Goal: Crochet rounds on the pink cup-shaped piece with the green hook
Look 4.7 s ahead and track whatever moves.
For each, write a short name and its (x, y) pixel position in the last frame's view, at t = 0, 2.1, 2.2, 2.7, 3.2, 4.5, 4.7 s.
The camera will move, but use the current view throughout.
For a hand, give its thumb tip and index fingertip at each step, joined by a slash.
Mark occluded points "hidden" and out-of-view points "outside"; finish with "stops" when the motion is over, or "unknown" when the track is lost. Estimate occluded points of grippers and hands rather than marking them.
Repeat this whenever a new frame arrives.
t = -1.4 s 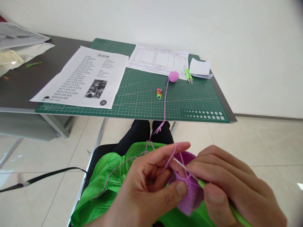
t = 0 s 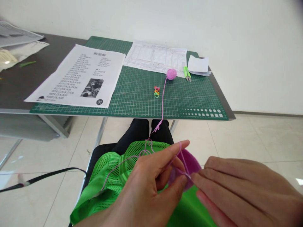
pink cup-shaped crochet piece: (188, 170) (180, 181) (181, 181) (183, 180) (183, 190) (173, 180) (172, 184)
green-handled crochet hook: (199, 182) (203, 193) (204, 195) (212, 202) (216, 197) (200, 199) (198, 199)
left hand: (187, 173)/(191, 142) (185, 174)/(175, 135) (185, 174)/(176, 136) (189, 180)/(182, 140) (188, 182)/(180, 143) (176, 175)/(171, 137) (173, 180)/(170, 140)
right hand: (202, 195)/(200, 200) (209, 199)/(214, 209) (213, 202)/(220, 213) unknown

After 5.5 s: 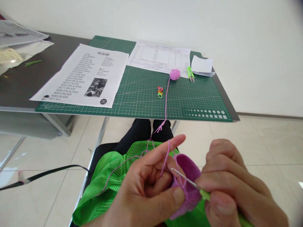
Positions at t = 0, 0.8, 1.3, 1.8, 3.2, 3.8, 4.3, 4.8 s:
pink cup-shaped crochet piece: (187, 187) (195, 189) (187, 188) (190, 188) (190, 180) (179, 166) (185, 179) (191, 183)
green-handled crochet hook: (208, 197) (226, 202) (223, 198) (230, 196) (203, 187) (207, 189) (212, 191) (228, 196)
left hand: (195, 190)/(186, 138) (199, 202)/(185, 131) (194, 179)/(180, 130) (186, 180)/(180, 132) (193, 182)/(183, 135) (188, 165)/(168, 129) (190, 170)/(176, 131) (201, 177)/(185, 134)
right hand: (218, 200)/(208, 197) (207, 187)/(205, 194) (192, 175)/(192, 189) (197, 167)/(199, 191) (193, 187)/(199, 189) unknown

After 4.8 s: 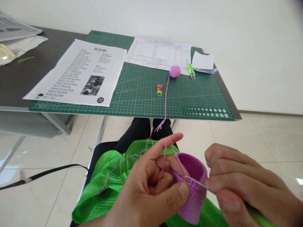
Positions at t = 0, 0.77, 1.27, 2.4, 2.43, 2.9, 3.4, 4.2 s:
pink cup-shaped crochet piece: (191, 188) (181, 170) (182, 182) (188, 184) (188, 184) (195, 189) (193, 188) (198, 175)
green-handled crochet hook: (232, 204) (214, 194) (217, 203) (247, 202) (248, 202) (216, 206) (228, 206) (248, 205)
left hand: (202, 182)/(185, 135) (191, 167)/(169, 130) (188, 174)/(178, 139) (198, 189)/(180, 127) (198, 189)/(176, 123) (201, 193)/(172, 120) (190, 169)/(170, 121) (166, 151)/(175, 142)
right hand: (203, 185)/(208, 199) (184, 158)/(201, 190) (193, 198)/(196, 190) unknown

